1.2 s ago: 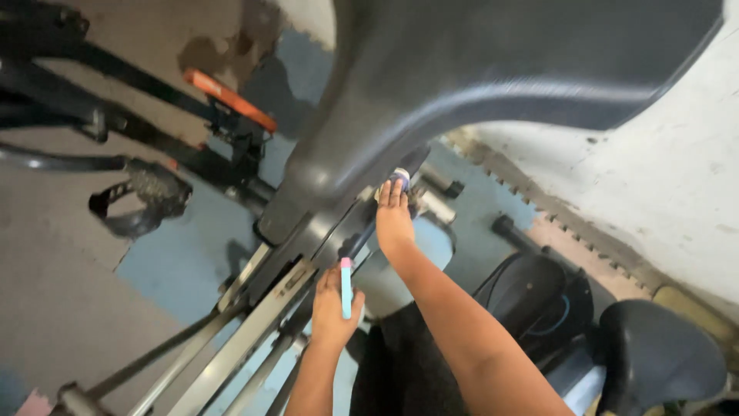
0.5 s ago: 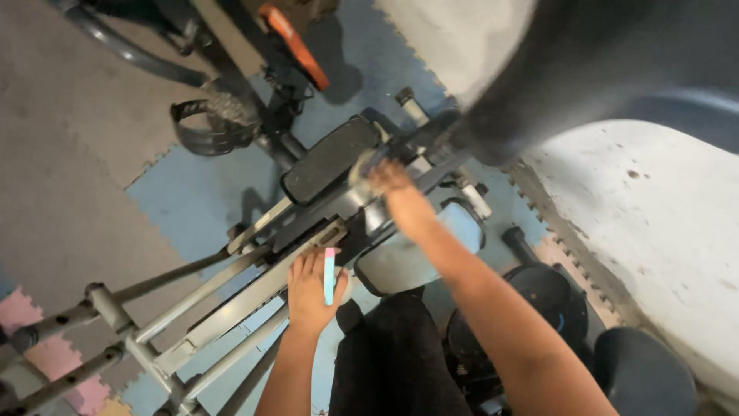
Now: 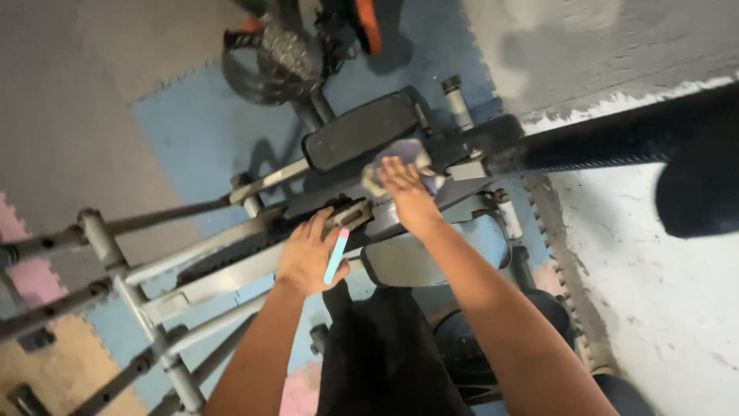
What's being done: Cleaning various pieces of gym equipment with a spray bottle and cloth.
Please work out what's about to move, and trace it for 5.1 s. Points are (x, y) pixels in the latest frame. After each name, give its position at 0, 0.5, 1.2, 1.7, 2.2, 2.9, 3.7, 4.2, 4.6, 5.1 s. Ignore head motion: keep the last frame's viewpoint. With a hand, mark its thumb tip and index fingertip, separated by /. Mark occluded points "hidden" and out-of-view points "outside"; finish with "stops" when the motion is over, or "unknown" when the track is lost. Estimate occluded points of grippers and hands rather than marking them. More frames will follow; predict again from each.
white spray bottle with turquoise and pink nozzle: (334, 263) (325, 256) (315, 255) (316, 258) (340, 271) (353, 277) (356, 278) (356, 288) (355, 289) (387, 318)
dirty beige and purple cloth: (402, 168) (373, 173) (281, 212) (377, 169) (411, 186) (463, 190) (447, 199) (370, 260) (381, 273) (439, 308)
left hand: (344, 264)/(339, 230) (337, 256)/(335, 222) (322, 254)/(322, 221) (329, 256)/(326, 220) (352, 266)/(347, 234) (361, 267)/(359, 238) (364, 266)/(359, 244) (362, 276)/(357, 246) (363, 279)/(356, 250) (405, 322)/(401, 307)
right hand: (402, 196)/(381, 172) (397, 192)/(369, 171) (296, 220)/(274, 221) (393, 183)/(372, 161) (412, 225)/(406, 191) (460, 206)/(485, 181) (452, 200)/(457, 178) (362, 264)/(356, 258) (386, 286)/(380, 284) (444, 321)/(439, 310)

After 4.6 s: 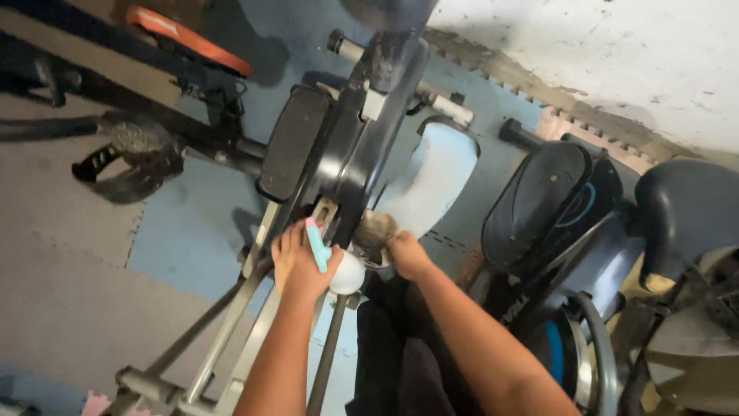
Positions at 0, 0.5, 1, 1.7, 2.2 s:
white spray bottle with turquoise and pink nozzle: (334, 261) (393, 272) (430, 253) (426, 253) (384, 291)
dirty beige and purple cloth: (376, 235) (449, 237) (467, 239) (471, 230) (477, 197)
left hand: (336, 248)/(315, 224) (412, 267)/(403, 256) (445, 246)/(435, 236) (436, 248)/(428, 241) (404, 277)/(399, 276)
right hand: (387, 244)/(381, 246) (460, 247)/(450, 239) (477, 247)/(469, 242) (482, 237)/(474, 232) (489, 210)/(482, 207)

